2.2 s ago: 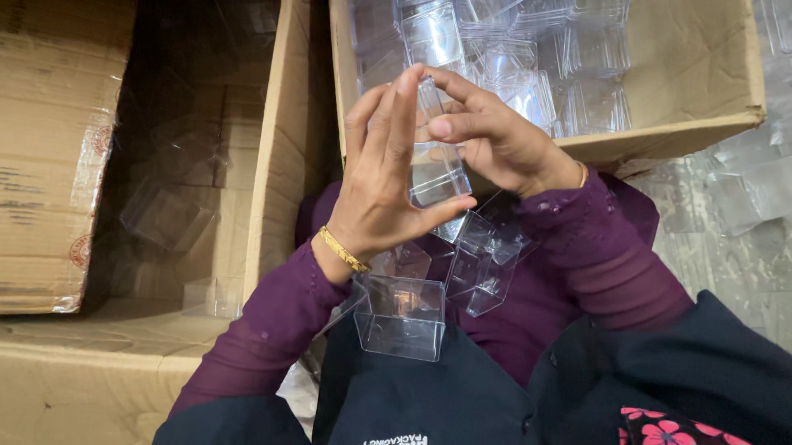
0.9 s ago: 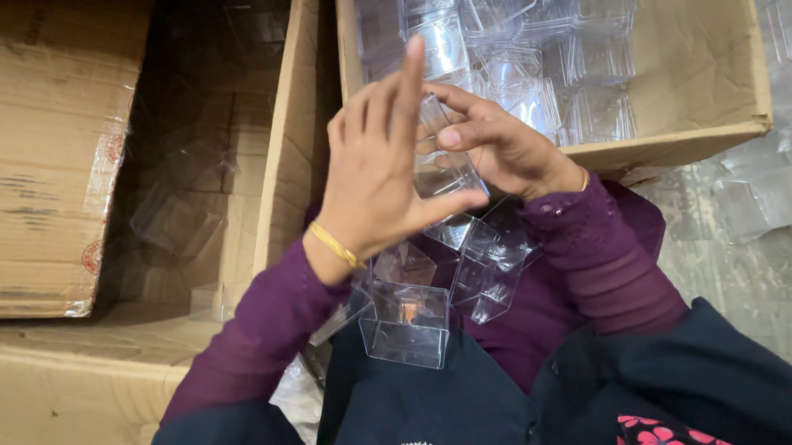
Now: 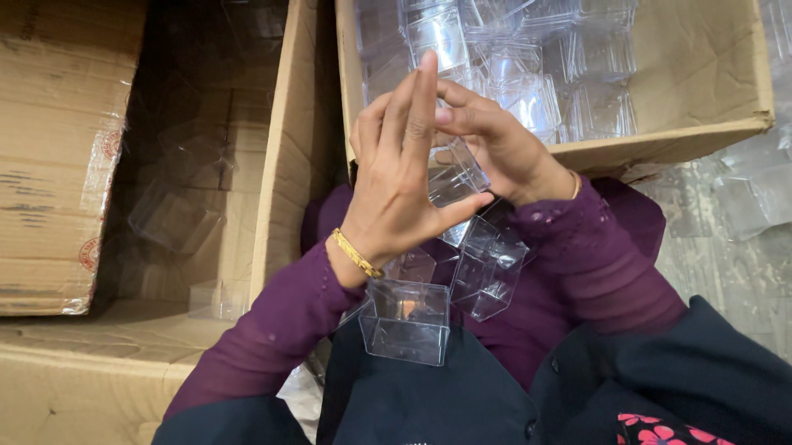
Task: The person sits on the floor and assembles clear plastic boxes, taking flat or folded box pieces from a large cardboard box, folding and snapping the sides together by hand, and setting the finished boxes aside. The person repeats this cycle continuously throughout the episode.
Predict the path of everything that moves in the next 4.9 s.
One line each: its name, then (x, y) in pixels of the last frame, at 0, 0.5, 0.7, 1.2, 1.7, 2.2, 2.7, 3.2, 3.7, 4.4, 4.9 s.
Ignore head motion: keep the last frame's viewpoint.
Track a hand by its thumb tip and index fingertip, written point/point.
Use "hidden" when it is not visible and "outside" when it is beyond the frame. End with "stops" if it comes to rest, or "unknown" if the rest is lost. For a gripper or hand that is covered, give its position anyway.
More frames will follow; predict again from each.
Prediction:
clear plastic box with lid: (448, 167) (442, 152) (429, 170) (726, 178) (657, 202) (684, 200) stops
clear plastic box base: hidden (450, 233) (450, 233) (450, 233) (459, 238) (513, 184) (421, 156) (374, 141) (379, 136) (376, 143) (375, 147)
clear plastic lid: hidden hidden hidden hidden hidden hidden hidden (465, 37) (425, 133) (422, 139) (424, 143)
left hand: (486, 196)/(420, 74) (425, 131)/(442, 66) (365, 107)/(432, 104) (450, 171)/(454, 162) (445, 248)/(455, 198) (445, 197)/(462, 191) (421, 197)/(388, 172) (385, 187)/(335, 62) (407, 209)/(343, 49) (410, 213)/(357, 59) (403, 208)/(411, 142)
right hand: (441, 114)/(404, 86) (453, 105)/(412, 101) (442, 139)/(400, 105) (709, 195)/(775, 109) (636, 219)/(678, 209) outside (456, 127)/(427, 81) (460, 88)/outside (429, 208)/(414, 60) (437, 223)/(411, 80) (436, 223)/(410, 82)

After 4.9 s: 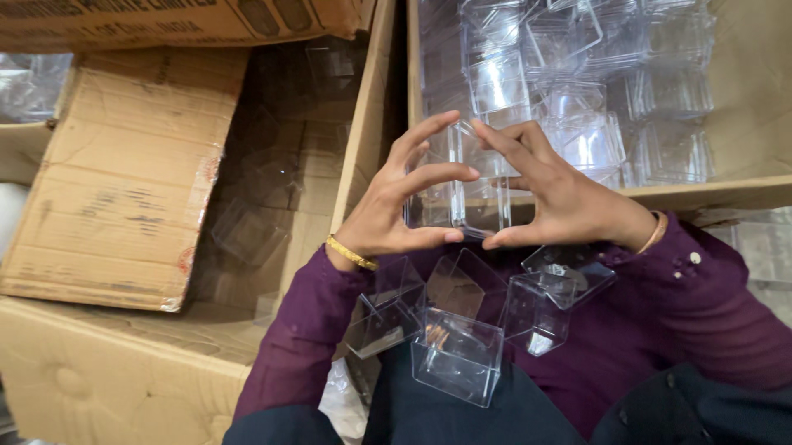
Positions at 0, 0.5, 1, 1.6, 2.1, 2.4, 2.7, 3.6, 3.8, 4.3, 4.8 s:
clear plastic box base: (436, 183) (443, 178) (444, 177) (453, 174) (432, 155) (439, 162) (442, 162) (461, 203) (511, 239) outside outside
clear plastic lid: (483, 180) (486, 176) (487, 177) (476, 169) (463, 157) (472, 165) (477, 168) (476, 199) (531, 235) outside outside
clear plastic box base: (462, 287) (462, 287) (462, 287) (462, 287) (462, 287) (462, 287) (462, 287) (462, 287) (462, 287) (441, 297) (439, 302)
left hand: (459, 241)/(470, 179) (468, 244)/(458, 138) (467, 243)/(433, 117) (460, 210)/(461, 163) (383, 124)/(403, 112) (387, 125)/(404, 119) (371, 131)/(409, 118) (427, 191)/(450, 168) (499, 261)/(520, 206) (459, 298)/(474, 264) (436, 264)/(452, 255)
right hand: (490, 257)/(473, 125) (480, 251)/(470, 116) (478, 249)/(468, 118) (460, 223)/(457, 109) (448, 222)/(462, 112) (444, 192)/(467, 130) (448, 196)/(469, 130) (487, 215)/(464, 163) (520, 264)/(492, 179) (779, 267)/outside (742, 254)/outside

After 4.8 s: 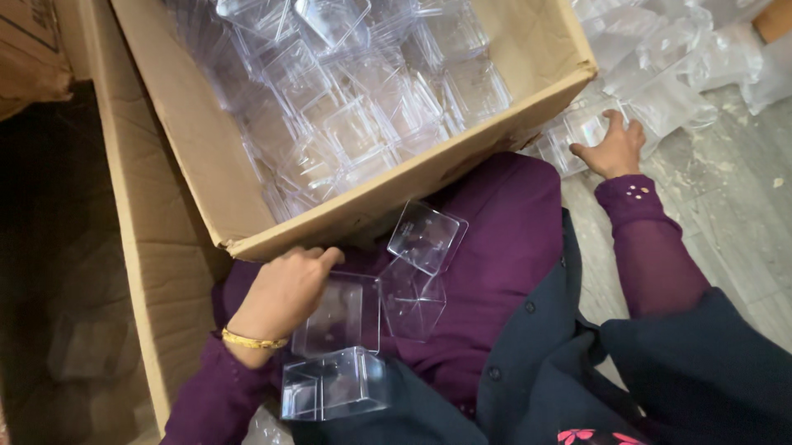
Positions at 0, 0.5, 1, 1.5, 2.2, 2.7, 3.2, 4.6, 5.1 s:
clear plastic box base: (337, 314) (292, 249) (326, 220) (343, 210) (270, 211) (278, 208) (282, 206) (277, 209) (277, 210)
clear plastic lid: hidden hidden hidden hidden hidden (381, 104) (341, 178) (315, 187) (318, 189)
left hand: (316, 281)/(329, 265) (216, 230)/(241, 221) (330, 284)/(281, 210) (350, 279)/(293, 230) (236, 234)/(196, 144) (267, 237)/(212, 149) (297, 242)/(222, 145) (325, 256)/(236, 147) (329, 255)/(239, 148)
right hand: (572, 149)/(607, 111) (594, 113)/(648, 78) (447, 106)/(468, 79) (440, 123)/(446, 102) (431, 164)/(372, 133) (394, 114)/(358, 93) (365, 202)/(335, 156) (353, 254)/(267, 129) (354, 253)/(264, 135)

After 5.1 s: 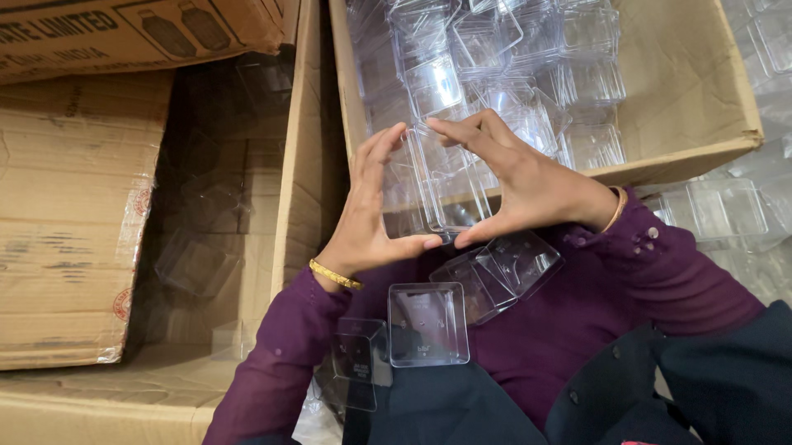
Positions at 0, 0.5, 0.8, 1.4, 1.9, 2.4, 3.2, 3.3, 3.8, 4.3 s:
clear plastic box base: (415, 188) (414, 188) (411, 189) (411, 186) (421, 188) (430, 186) outside outside (760, 195) hidden
clear plastic lid: (453, 180) (452, 183) (449, 182) (451, 181) (455, 181) (463, 180) outside outside (775, 193) hidden
clear plastic box base: (356, 362) (356, 362) (356, 362) (356, 362) (356, 362) (356, 362) (356, 362) (356, 362) (342, 311) (366, 210)
left hand: (439, 243)/(398, 127) (442, 243)/(401, 126) (441, 241)/(396, 131) (441, 244)/(405, 141) (449, 240)/(439, 181) (367, 105)/(437, 118) (317, 372)/(324, 291) (318, 400)/(340, 314) (318, 265)/(329, 226) (336, 170)/(326, 127)
right hand: (462, 249)/(429, 121) (465, 253)/(428, 128) (463, 250)/(428, 128) (461, 249)/(428, 130) (462, 248)/(433, 127) (471, 236)/(440, 124) (775, 188)/outside (779, 203)/outside (696, 203)/(767, 182) (763, 154)/outside

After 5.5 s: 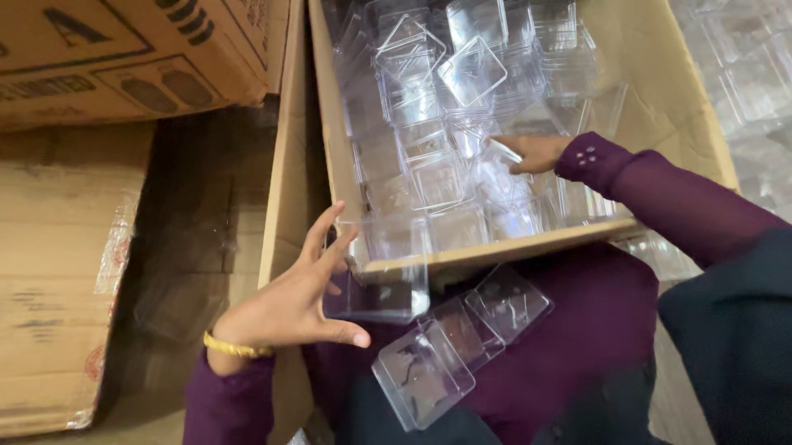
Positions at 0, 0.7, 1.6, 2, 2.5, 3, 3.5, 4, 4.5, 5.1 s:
clear plastic box base: (380, 269) (384, 271) (381, 269) (381, 269) (379, 262) (372, 255) (383, 247) (398, 251) (413, 233) (413, 234)
clear plastic lid: (501, 158) (431, 230) (420, 237) (423, 240) (422, 240) (407, 231) (411, 231) (413, 224) (414, 213) (415, 210)
left hand: (370, 344)/(361, 221) (386, 284)/(339, 163) (408, 302)/(343, 169) (405, 305)/(351, 166) (407, 305)/(358, 171) (394, 279)/(399, 240) (387, 263)/(403, 225) (388, 232)/(386, 183) (432, 250)/(381, 185) (435, 245)/(377, 191)
right hand: (509, 175)/(481, 140) (437, 277)/(419, 204) (426, 300)/(402, 172) (424, 302)/(396, 177) (425, 300)/(390, 181) (407, 287)/(383, 169) (406, 271)/(380, 178) (405, 246)/(383, 166) (406, 214)/(389, 154) (409, 206)/(390, 152)

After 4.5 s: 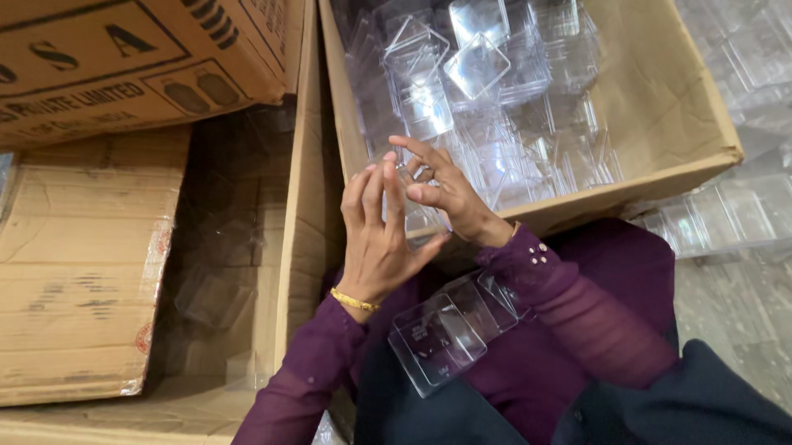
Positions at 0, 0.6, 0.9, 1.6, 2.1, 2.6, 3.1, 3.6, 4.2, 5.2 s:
clear plastic box base: (415, 200) (416, 198) (416, 198) (406, 197) (406, 198) (403, 193) (381, 195) (380, 196) (388, 196) (527, 311)
clear plastic lid: (422, 194) (423, 191) (423, 191) (413, 191) (412, 192) (409, 188) (397, 198) (398, 199) (420, 195) (543, 306)
left hand: (442, 231)/(387, 165) (444, 225)/(383, 170) (444, 222)/(383, 165) (437, 216)/(366, 157) (435, 220)/(369, 159) (432, 214)/(366, 147) (412, 205)/(376, 169) (413, 202)/(379, 174) (366, 190)/(348, 167) (500, 314)/(516, 270)
right hand: (414, 194)/(398, 142) (417, 188)/(398, 142) (416, 182)/(397, 138) (390, 169)/(373, 148) (393, 169)/(378, 152) (396, 175)/(387, 144) (397, 237)/(395, 174) (392, 229)/(390, 177) (412, 225)/(425, 172) (540, 320)/(524, 243)

